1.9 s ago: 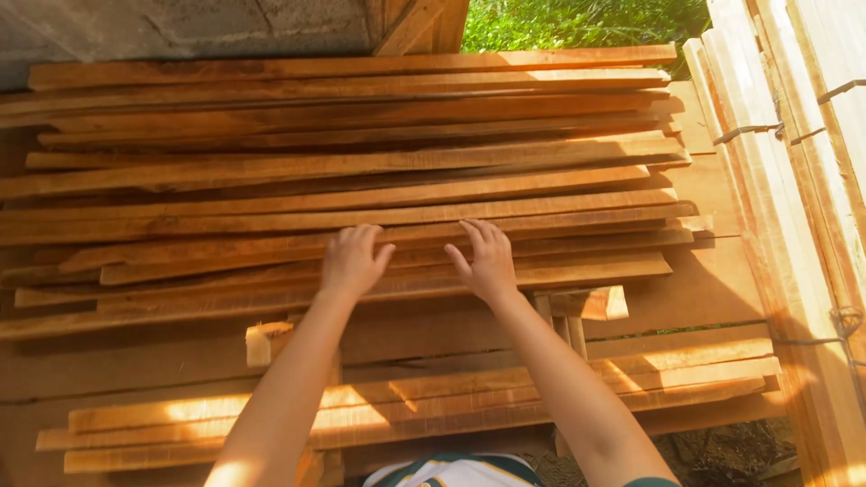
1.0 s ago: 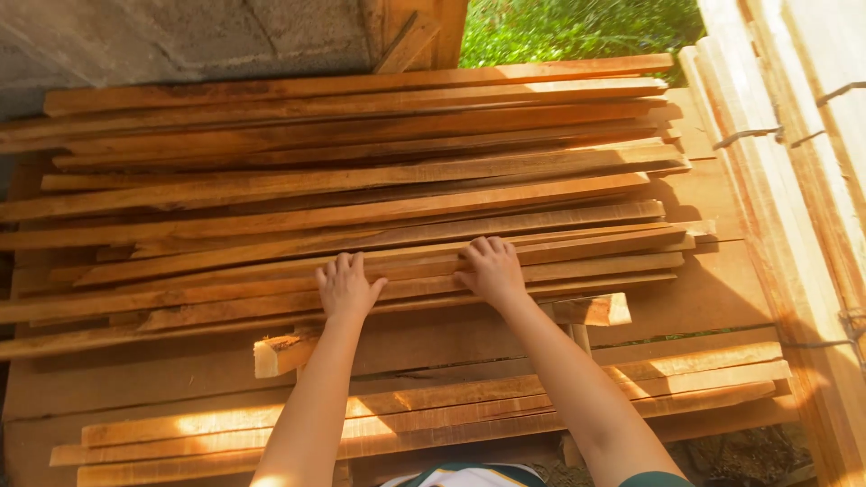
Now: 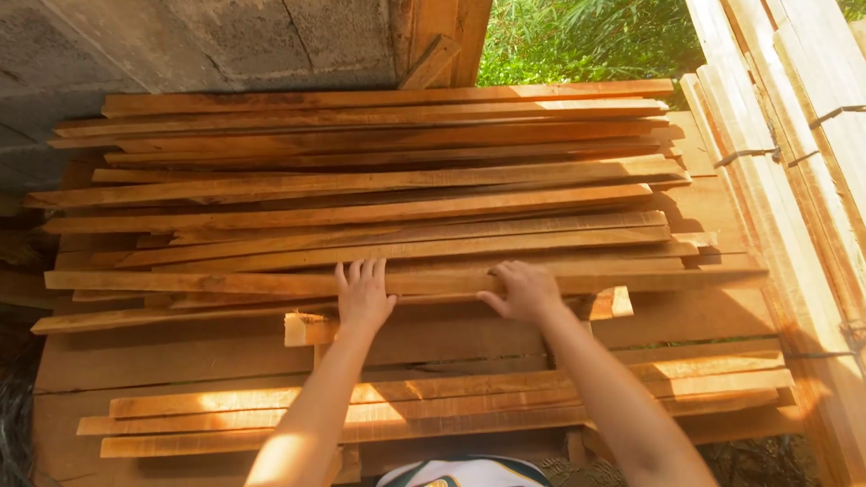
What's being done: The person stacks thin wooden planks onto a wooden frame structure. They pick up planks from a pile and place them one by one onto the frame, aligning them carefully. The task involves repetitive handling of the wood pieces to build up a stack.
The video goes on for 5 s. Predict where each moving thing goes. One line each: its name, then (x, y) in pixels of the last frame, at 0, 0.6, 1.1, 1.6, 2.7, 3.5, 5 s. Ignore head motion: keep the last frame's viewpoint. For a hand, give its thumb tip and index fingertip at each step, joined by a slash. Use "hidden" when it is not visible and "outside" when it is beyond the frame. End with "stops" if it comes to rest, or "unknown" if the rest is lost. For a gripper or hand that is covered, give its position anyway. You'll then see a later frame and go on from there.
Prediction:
long thin wooden plank: (403, 283) (430, 322) (434, 409) (443, 439) stops
left hand: (393, 298)/(381, 261) (437, 344)/(416, 319) (438, 431)/(435, 402) (424, 457)/(425, 428) (429, 453)/(423, 429) (429, 415)/(414, 384) (422, 453)/(420, 430)
right hand: (483, 293)/(494, 273) (491, 348)/(508, 317) (470, 430)/(472, 405) (470, 454)/(474, 429) (467, 451)/(475, 424) (461, 466)/(465, 415) (470, 450)/(468, 426)

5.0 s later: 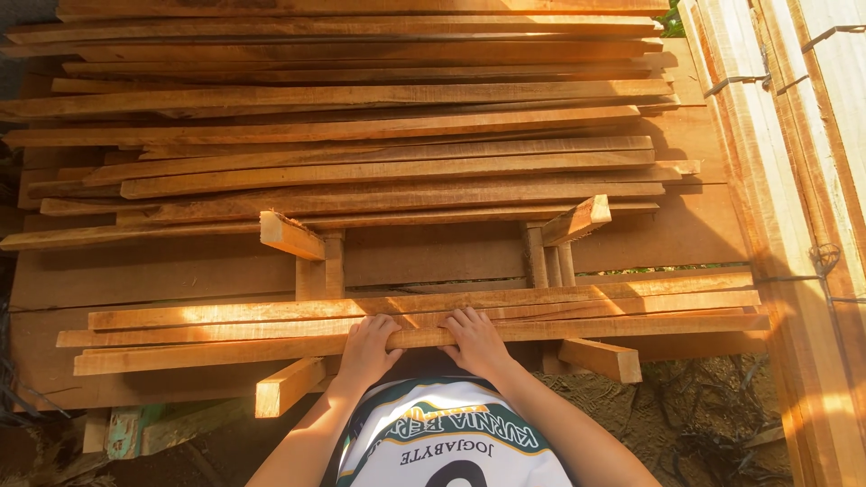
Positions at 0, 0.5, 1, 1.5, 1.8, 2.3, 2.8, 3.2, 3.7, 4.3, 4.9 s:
long thin wooden plank: (417, 338) (423, 338) (428, 337) (422, 339) (422, 341) (420, 342) (421, 340) (421, 340) (420, 333) (420, 276) (418, 271)
left hand: (400, 352)/(399, 331) (405, 351)/(403, 326) (412, 352)/(409, 330) (406, 353)/(406, 332) (410, 355)/(405, 333) (418, 356)/(410, 333) (424, 342)/(415, 333) (424, 353)/(425, 330) (426, 350)/(424, 329) (421, 292)/(423, 271) (401, 167)/(392, 156)
right hand: (445, 348)/(444, 326) (450, 348)/(456, 325) (448, 348)/(445, 325) (450, 349)/(447, 328) (449, 351)/(447, 329) (448, 350)/(448, 328) (438, 316)/(449, 297) (433, 305)/(449, 295) (434, 303)/(449, 295) (441, 264)/(458, 276) (420, 177)/(426, 162)

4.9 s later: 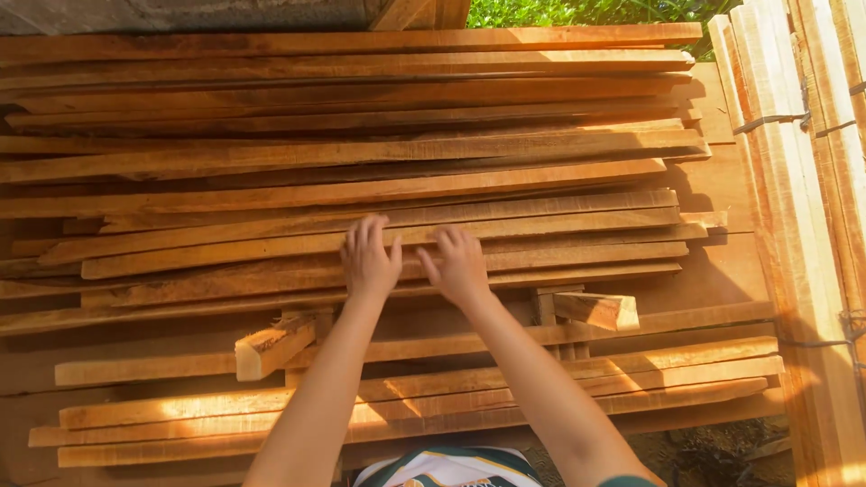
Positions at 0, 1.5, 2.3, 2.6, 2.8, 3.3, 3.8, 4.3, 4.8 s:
long thin orange wooden plank: (329, 193) (408, 399) (418, 423) (425, 434) (427, 422) stops
left hand: (399, 239)/(389, 225) (415, 415)/(412, 385) (408, 434)/(411, 411) (414, 445)/(411, 425) (411, 435)/(410, 410) (405, 443)/(406, 418) (407, 441)/(406, 416) (428, 436)/(429, 412) (426, 439)/(430, 415)
right hand: (420, 254)/(428, 238) (466, 408)/(469, 382) (466, 432)/(468, 408) (465, 441)/(473, 423) (461, 431)/(467, 408) (467, 435)/(465, 414) (460, 437)/(464, 414) (439, 395)/(454, 371) (439, 393)/(455, 371)

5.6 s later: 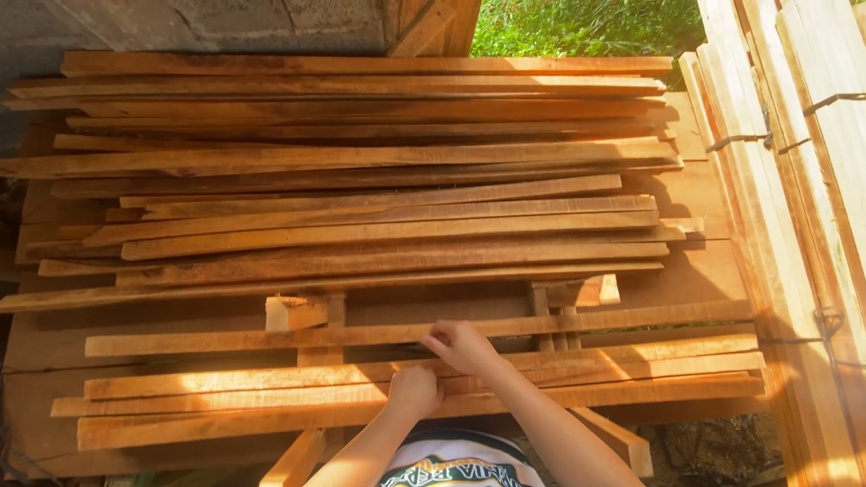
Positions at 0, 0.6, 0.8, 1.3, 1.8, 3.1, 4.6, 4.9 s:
thin wooden plank with a tapered end: (372, 215) (372, 215) (374, 225) (379, 243) (419, 255) (422, 389) stops
left hand: (436, 385)/(424, 388) (437, 307)/(438, 309) (388, 225)/(365, 209) (376, 262)/(364, 243) (381, 276)/(365, 251) (405, 412)/(396, 387) (407, 411)/(404, 380) (406, 411)/(405, 382)
right hand: (426, 341)/(435, 344) (413, 240)/(426, 204) (413, 251)/(430, 214) (426, 254)/(432, 231) (469, 280)/(470, 248) (464, 406)/(471, 388) (460, 408)/(467, 383) (449, 404)/(460, 384)

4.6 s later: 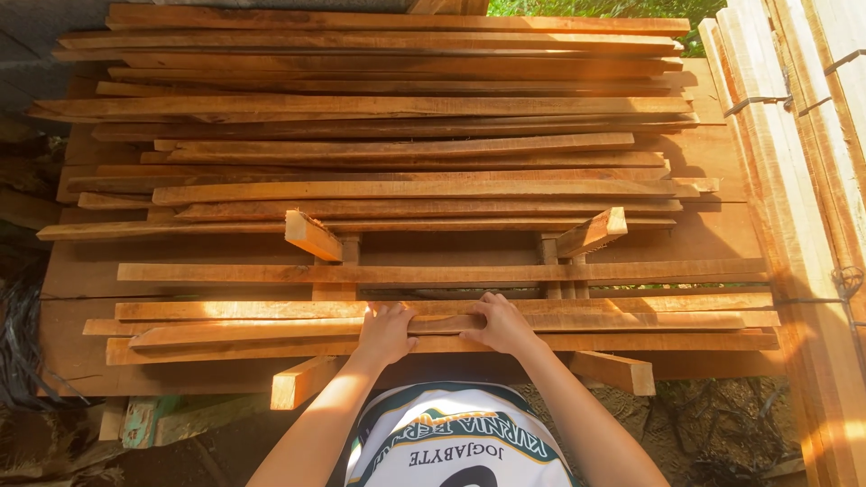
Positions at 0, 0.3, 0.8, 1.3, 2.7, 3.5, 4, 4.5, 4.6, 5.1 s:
right hand: (464, 337)/(471, 317) (453, 332)/(465, 317) (451, 332)/(466, 317) (450, 332)/(467, 317) (448, 327)/(450, 314) (442, 328)/(449, 314) (441, 333)/(442, 322) (444, 332)/(445, 317) (443, 328)/(445, 316) (437, 316)/(443, 313)

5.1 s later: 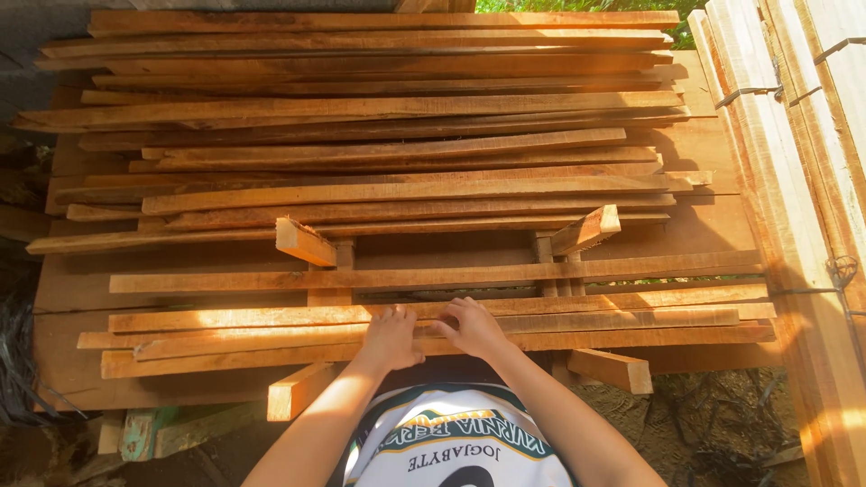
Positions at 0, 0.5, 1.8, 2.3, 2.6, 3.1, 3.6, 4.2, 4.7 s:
long thin wooden plank: (433, 276) (442, 281) (438, 316) stops
right hand: (435, 324)/(442, 321) (452, 296)/(449, 277) (440, 335)/(450, 304) (437, 342)/(451, 304) (437, 329)/(451, 303) (444, 328)/(451, 308) (442, 319)/(441, 300) stops

